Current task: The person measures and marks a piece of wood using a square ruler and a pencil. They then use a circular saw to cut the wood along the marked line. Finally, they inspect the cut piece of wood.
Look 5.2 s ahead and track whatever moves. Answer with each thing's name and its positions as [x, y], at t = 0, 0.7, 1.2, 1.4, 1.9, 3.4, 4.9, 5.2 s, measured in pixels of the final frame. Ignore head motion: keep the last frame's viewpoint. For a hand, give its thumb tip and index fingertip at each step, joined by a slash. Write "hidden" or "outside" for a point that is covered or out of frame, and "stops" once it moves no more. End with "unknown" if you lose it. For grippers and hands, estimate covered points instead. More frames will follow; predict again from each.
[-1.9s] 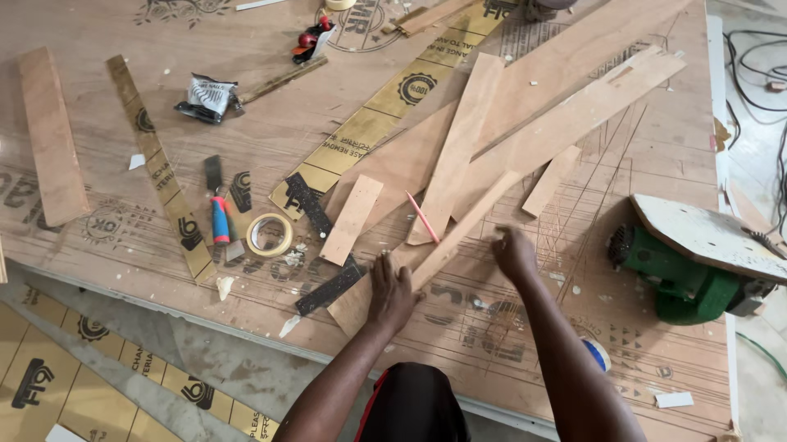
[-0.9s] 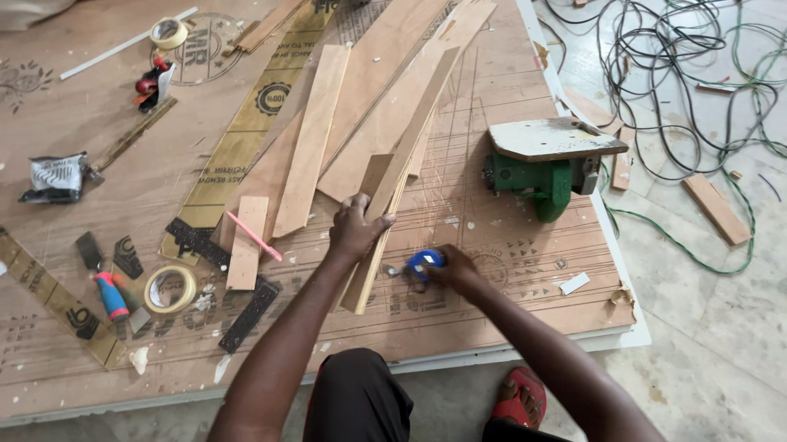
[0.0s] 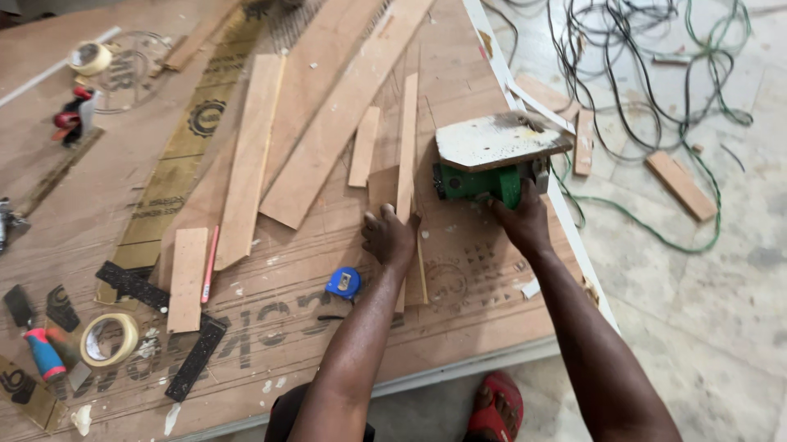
long thin wooden strip: [407, 184] [431, 188] [436, 193] [429, 188] [410, 188] [410, 188] [447, 160] [449, 174]
short wide plywood board: [393, 236] [408, 235] [408, 241] [408, 241] [426, 226] [399, 189] stops
green circular saw with white base plate: [498, 160] [547, 213] [558, 224] [555, 214] [560, 222] stops
black try square: [166, 302] [166, 302] [166, 302] [166, 302] [187, 297] [334, 186] [425, 204] [426, 204]
short rectangular plywood piece: [187, 280] [187, 280] [187, 280] [187, 280] [209, 266] [160, 309] stops
left hand: [420, 214]/[389, 209] [414, 238]/[398, 218] [396, 205]/[400, 193] [388, 212]/[389, 182] [245, 330]/[210, 307] [373, 282]/[359, 255] [382, 210]/[380, 186] [389, 249]/[395, 201]
right hand: [491, 203]/[510, 187] [563, 268]/[572, 226] [593, 269]/[612, 236] [595, 278]/[626, 269] [413, 306]/[403, 265] [391, 242]/[388, 239] [458, 257]/[442, 256] [456, 256]/[444, 253]

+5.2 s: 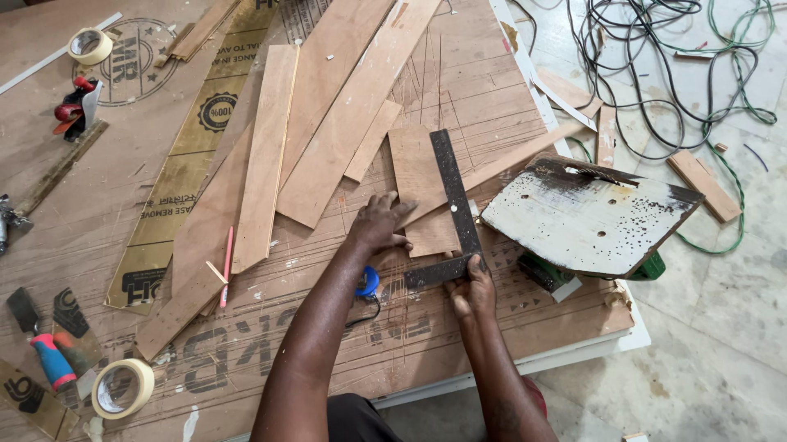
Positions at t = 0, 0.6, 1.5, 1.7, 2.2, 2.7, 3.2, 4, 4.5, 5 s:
long thin wooden strip: [484, 173] [479, 185] [475, 178] [471, 178] [471, 178] [471, 178] [471, 178] [457, 194] [456, 213] [418, 217]
short wide plywood board: [423, 190] [423, 190] [423, 190] [423, 190] [423, 190] [423, 190] [423, 190] [418, 199] [419, 208] [418, 213]
black try square: [455, 203] [457, 200] [458, 189] [459, 186] [467, 193] [475, 195] [476, 193] [469, 217] [451, 218] [463, 246]
small narrow wooden offcut: [373, 141] [373, 141] [373, 141] [376, 127] [379, 127] [382, 136] [295, 151] stops
left hand: [413, 248]/[418, 199] [419, 250]/[422, 196] [407, 228]/[407, 184] [380, 185]/[374, 156] [381, 182]/[370, 164] [376, 176]/[363, 164] [359, 188]/[343, 163] [447, 236]/[423, 205] [416, 240]/[417, 210] [411, 276]/[411, 210]
right hand: [480, 255]/[466, 252] [478, 251]/[470, 259] [481, 239]/[475, 242] [481, 236]/[476, 242] [482, 251]/[476, 254] [485, 252]/[478, 251] [484, 251]/[481, 246] [500, 270]/[490, 263] [468, 266]/[460, 265] [496, 291]/[485, 289]

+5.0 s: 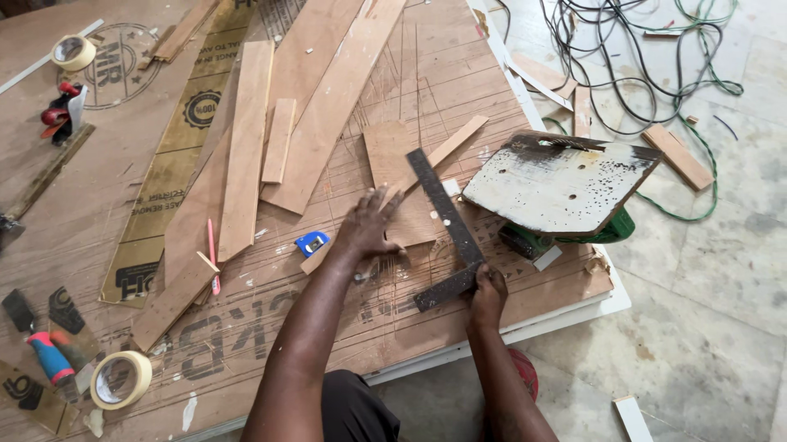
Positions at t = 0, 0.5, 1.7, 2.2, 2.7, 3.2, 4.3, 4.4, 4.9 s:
long thin wooden strip: [401, 188] [410, 164] [440, 167] [455, 162] [557, 141] [549, 142] [339, 148] [334, 152] [340, 138]
short wide plywood board: [400, 182] [396, 163] [405, 168] stops
black try square: [449, 217] [466, 211] [419, 132] [443, 123] [392, 139] [379, 137] [201, 177] stops
left hand: [402, 252]/[399, 188] [437, 224]/[407, 170] [397, 205]/[412, 184] [413, 206]/[431, 167] [423, 208]/[437, 185] [435, 202]/[442, 177] [305, 224]/[312, 211] [304, 229]/[311, 217] [302, 223]/[305, 217]
right hand: [485, 262]/[475, 261] [494, 261]/[486, 260] [477, 206]/[461, 203] [506, 206]/[490, 201] [461, 218]/[461, 213] [459, 209]/[452, 201] [343, 221]/[333, 203] stops

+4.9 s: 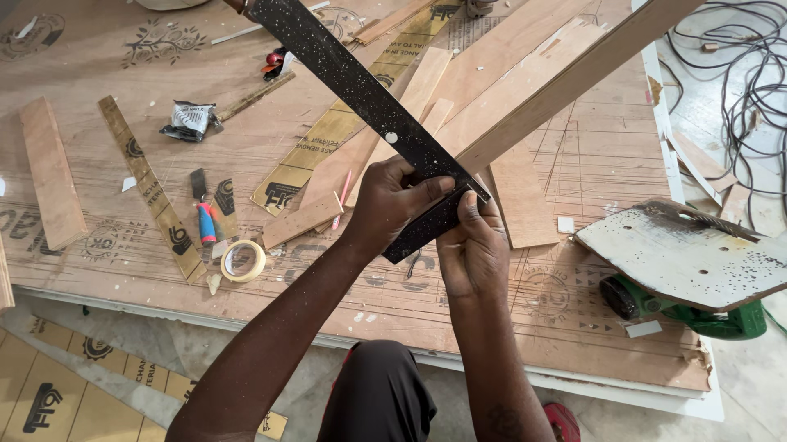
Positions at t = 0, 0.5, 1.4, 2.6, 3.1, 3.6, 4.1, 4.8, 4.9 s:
long thin wooden strip: [550, 98] [539, 98] [475, 101] [304, 89] [431, 75] [537, 97] [559, 94] [581, 83] [578, 83]
black try square: [390, 124] [384, 127] [343, 136] [205, 172] [318, 146] [405, 136] stops
pink pencil: [342, 199] [342, 199] [342, 199] [342, 179] [469, 157] [618, 167] [660, 225] [561, 226] [558, 225]
left hand: [449, 182]/[448, 182] [443, 181]/[444, 181] [404, 181]/[407, 179] [276, 185]/[278, 190] [383, 174]/[385, 174] [472, 175]/[475, 176] [474, 182]/[475, 185] stops
right hand: [473, 196]/[466, 181] [468, 195]/[463, 179] [430, 191]/[425, 179] [360, 213]/[365, 197] [470, 201]/[466, 176] [673, 222]/[667, 192] [681, 233]/[659, 223] [528, 204]/[527, 194] [529, 205]/[526, 195]

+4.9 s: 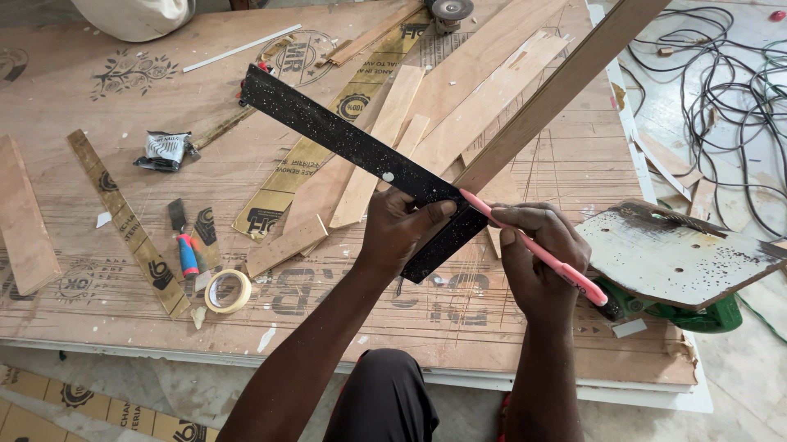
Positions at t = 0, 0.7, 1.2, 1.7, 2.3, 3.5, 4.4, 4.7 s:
long thin wooden strip: [542, 103] [518, 92] [522, 90] [493, 93] [519, 128] [475, 143] [540, 186] [543, 194]
black try square: [385, 163] [373, 145] [373, 144] [361, 140] [410, 150] [473, 242] [463, 241] [463, 241]
pink pencil: [532, 246] [533, 231] [514, 228] [533, 231] [517, 225] [483, 276] [560, 287] [540, 311]
left hand: [451, 206]/[451, 201] [440, 184]/[441, 185] [440, 185]/[442, 181] [428, 179]/[430, 181] [458, 198]/[462, 188] [434, 212]/[441, 191] [486, 245]/[481, 212] [496, 250]/[490, 222]
right hand: [506, 222]/[502, 213] [507, 211]/[504, 198] [487, 211]/[485, 197] [512, 211]/[505, 203] [486, 214]/[490, 200] [477, 269]/[486, 270] [559, 293]/[552, 268] [541, 324]/[528, 294]

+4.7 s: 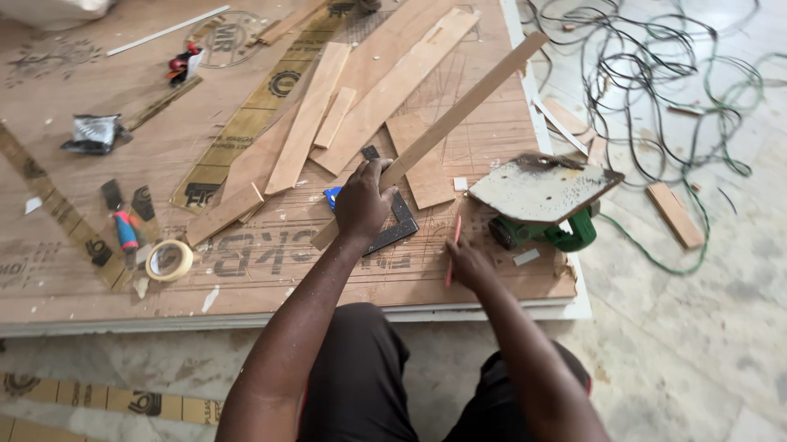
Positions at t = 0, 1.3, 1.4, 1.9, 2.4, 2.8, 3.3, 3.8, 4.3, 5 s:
long thin wooden strip: [430, 138] [395, 133] [394, 130] [386, 124] [384, 126] [398, 130] [400, 132] [374, 106] [394, 126] [383, 127]
short wide plywood board: [421, 161] [421, 161] [421, 161] [422, 159] [414, 173] [417, 173] [415, 171] [406, 168] [424, 170] [423, 166]
pink pencil: [453, 250] [392, 223] [372, 221] [342, 223] stops
left hand: [397, 189]/[388, 163] [372, 168]/[361, 147] [373, 168]/[361, 146] [363, 161]/[352, 147] [362, 163]/[352, 149] [373, 164]/[364, 149] [375, 168]/[366, 153] [354, 159]/[341, 147] [367, 168]/[356, 152] [361, 167]/[350, 154]
right hand: [458, 265]/[445, 240] [395, 242]/[393, 224] [375, 240]/[373, 211] [421, 204]/[441, 184] [426, 226]/[445, 200] [421, 227]/[446, 203] [418, 226]/[440, 193] [411, 224]/[428, 195] [421, 221]/[441, 196] [427, 223]/[444, 193]

